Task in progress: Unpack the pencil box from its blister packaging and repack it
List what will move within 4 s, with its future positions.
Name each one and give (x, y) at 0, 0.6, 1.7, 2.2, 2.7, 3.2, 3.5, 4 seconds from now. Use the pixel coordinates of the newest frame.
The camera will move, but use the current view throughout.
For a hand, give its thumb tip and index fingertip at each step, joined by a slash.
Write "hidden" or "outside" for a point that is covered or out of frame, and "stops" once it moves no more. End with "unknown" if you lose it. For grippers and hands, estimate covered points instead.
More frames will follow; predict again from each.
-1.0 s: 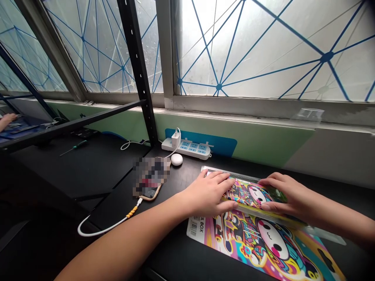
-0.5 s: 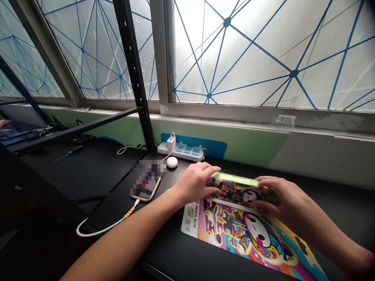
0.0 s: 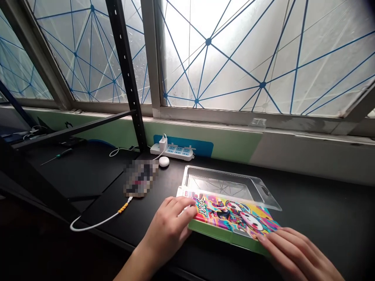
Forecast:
green cartoon pencil box: (231, 225) (234, 228) (243, 231) (245, 227) (239, 225) (234, 222) (234, 222) (227, 219)
left hand: (190, 218)/(197, 212) (191, 240)/(195, 201) (195, 236)/(196, 203) (193, 225)/(197, 216) (195, 223)/(196, 219) (193, 221)/(195, 199) stops
right hand: (281, 255)/(257, 244) (270, 256)/(257, 225) (290, 267)/(270, 220) (282, 240)/(268, 217) (276, 227)/(267, 207) (270, 221)/(264, 208) (266, 220)/(258, 207) (233, 215)/(229, 204)

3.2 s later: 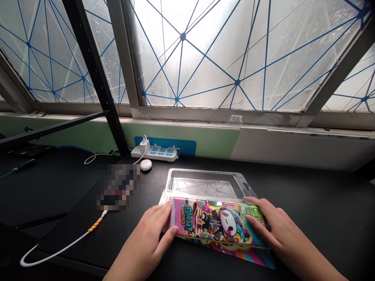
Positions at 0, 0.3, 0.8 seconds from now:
green cartoon pencil box: (216, 221) (215, 221) (208, 220)
right hand: (248, 215)/(243, 202) (245, 215)/(237, 202) (213, 214)/(210, 204)

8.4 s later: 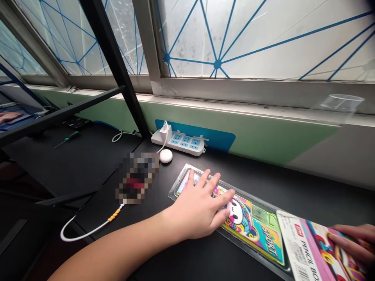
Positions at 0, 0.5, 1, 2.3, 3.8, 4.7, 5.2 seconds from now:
green cartoon pencil box: (233, 212) (230, 211) (231, 211) (248, 244) hidden (267, 224) (245, 222)
clear plastic blister tray: (233, 217) (230, 214) (231, 216) (248, 228) hidden (268, 215) (246, 218)
colorful printed backing card: hidden hidden hidden outside (273, 250) (270, 240) (241, 245)
left hand: (230, 212)/(233, 192) (230, 214)/(233, 191) (228, 214)/(232, 193) (256, 258)/(265, 231) (227, 204)/(222, 197) (236, 223)/(232, 217) (230, 234)/(230, 194)

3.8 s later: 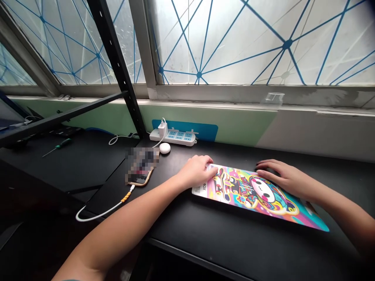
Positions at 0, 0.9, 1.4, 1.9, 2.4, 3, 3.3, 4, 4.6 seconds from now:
green cartoon pencil box: hidden (244, 172) (232, 179) (238, 177) (237, 177) (237, 177) (238, 177) hidden hidden
clear plastic blister tray: hidden (244, 167) (231, 176) (238, 178) (237, 178) (237, 179) (237, 178) hidden hidden
colorful printed backing card: (252, 194) (246, 182) (230, 195) (237, 161) (236, 160) (235, 160) (235, 159) (235, 177) (236, 178)
left hand: (218, 168)/(214, 166) (225, 173)/(222, 172) (223, 189)/(219, 163) (224, 188)/(230, 161) (226, 179)/(230, 160) (225, 178)/(230, 160) (226, 175)/(227, 160) (223, 189)/(224, 176) (228, 195)/(219, 161)
right hand: (255, 168)/(253, 166) (267, 182)/(261, 174) (246, 196)/(236, 176) (247, 188)/(248, 163) (245, 192)/(247, 168) (244, 191)/(246, 167) (244, 189)/(247, 166) (239, 188)/(228, 175) (247, 204)/(234, 177)

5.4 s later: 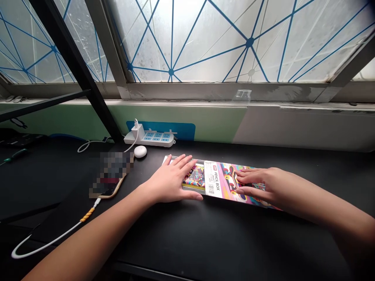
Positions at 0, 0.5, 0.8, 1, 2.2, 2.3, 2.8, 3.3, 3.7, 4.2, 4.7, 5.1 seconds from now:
green cartoon pencil box: (196, 176) (197, 169) (193, 166) (196, 165) (201, 164) (201, 164) (200, 166) (201, 166) (200, 165) (200, 160) (208, 201) (212, 205)
clear plastic blister tray: (196, 181) (197, 171) (196, 166) stops
colorful printed backing card: (249, 186) (262, 181) (307, 176) (299, 179) (212, 192) (213, 193) (199, 197) stops
left hand: (203, 200)/(197, 162) (189, 179)/(188, 157) (186, 174)/(184, 155) (186, 171)/(184, 154) (194, 176)/(193, 160) (194, 175)/(193, 159) (191, 171)/(193, 159) (187, 166)/(188, 154) (187, 163)/(187, 152) (185, 167)/(181, 153) (173, 214)/(181, 198) (170, 215)/(171, 180)
right hand: (237, 191)/(233, 184) (225, 188)/(210, 169) (265, 175)/(235, 162) (273, 181)/(241, 158) (171, 213)/(173, 194) (171, 211)/(174, 198) (208, 166)/(208, 164) (211, 174)/(211, 159) (212, 173)/(209, 158) (221, 166)/(212, 151) (256, 226)/(231, 217) (249, 226)/(240, 196)

